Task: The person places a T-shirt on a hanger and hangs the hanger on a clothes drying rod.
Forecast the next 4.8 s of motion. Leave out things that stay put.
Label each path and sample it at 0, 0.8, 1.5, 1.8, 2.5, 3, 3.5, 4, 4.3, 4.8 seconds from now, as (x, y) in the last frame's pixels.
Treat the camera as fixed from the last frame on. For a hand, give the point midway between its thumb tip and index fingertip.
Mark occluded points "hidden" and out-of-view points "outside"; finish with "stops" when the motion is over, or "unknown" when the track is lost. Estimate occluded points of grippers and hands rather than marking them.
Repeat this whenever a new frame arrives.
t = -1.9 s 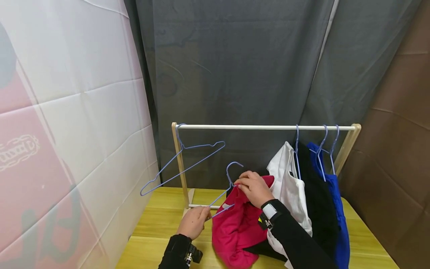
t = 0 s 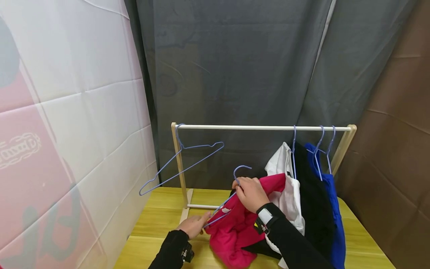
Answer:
pink T-shirt: (236, 224) (235, 224) (233, 224) (232, 224) (230, 224) (232, 223) (233, 222) (235, 220) (236, 213) (247, 207)
blue wire hanger: (237, 184) (240, 182) (234, 183) (232, 183) (234, 182) (238, 183) (233, 188) (230, 182) (231, 180) (243, 176)
left hand: (213, 221) (206, 216) (224, 203) (228, 197) (226, 208) (226, 205) (220, 205) (219, 204) (223, 203) (243, 206)
right hand: (240, 187) (243, 183) (237, 186) (235, 187) (236, 185) (238, 183) (253, 187) (264, 174) (253, 172) (249, 165)

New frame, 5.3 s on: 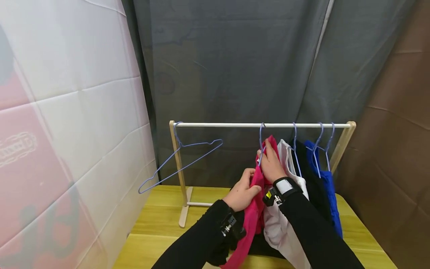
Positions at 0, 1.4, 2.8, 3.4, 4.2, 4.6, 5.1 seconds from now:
pink T-shirt: (255, 203) (255, 204) (259, 187) stops
left hand: (265, 181) (260, 186) (196, 200) (165, 171) (176, 174) (179, 174) (179, 176)
right hand: (268, 145) (272, 160) (233, 202) (250, 211) stops

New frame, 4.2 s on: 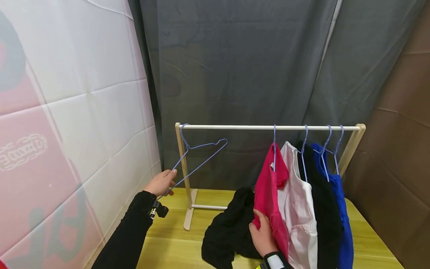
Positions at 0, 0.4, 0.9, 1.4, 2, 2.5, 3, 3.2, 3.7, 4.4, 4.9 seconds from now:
blue wire hanger: (189, 152) (190, 151) (187, 150) (200, 177) (209, 190) (212, 192) (214, 192) (211, 191) (203, 183) (207, 187) (210, 191)
black T-shirt: (230, 232) (230, 232) (230, 232) (230, 232) (229, 234) (230, 234) (231, 235) (232, 233) (232, 220) (236, 234) (236, 234)
left hand: (181, 176) (184, 176) (185, 179) (196, 203) (206, 217) (207, 219) (209, 220) (207, 219) (202, 212) (206, 216) (209, 219)
right hand: (258, 216) (257, 217) (256, 216) (244, 208) (241, 226) (242, 220) (249, 220) (252, 205) (247, 181) (256, 204) (251, 213)

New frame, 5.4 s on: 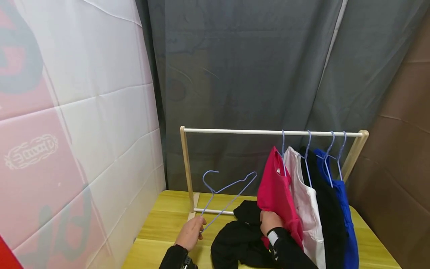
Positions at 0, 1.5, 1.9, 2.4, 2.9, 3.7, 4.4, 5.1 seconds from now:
blue wire hanger: (216, 194) (222, 195) (222, 195) (229, 194) (232, 196) (236, 198) (244, 195) (249, 188)
left hand: (209, 221) (206, 215) (206, 215) (214, 213) (218, 215) (230, 214) (217, 217) (206, 217)
right hand: (268, 222) (258, 188) (256, 191) (243, 192) (235, 195) (238, 196) (246, 193) (251, 187)

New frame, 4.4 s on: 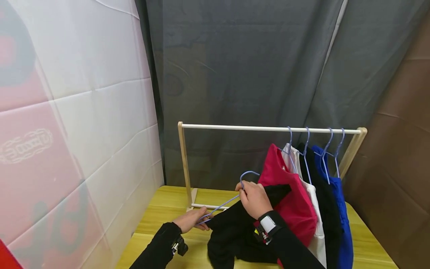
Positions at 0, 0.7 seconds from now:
blue wire hanger: (242, 191) (247, 184)
left hand: (214, 213) (204, 213)

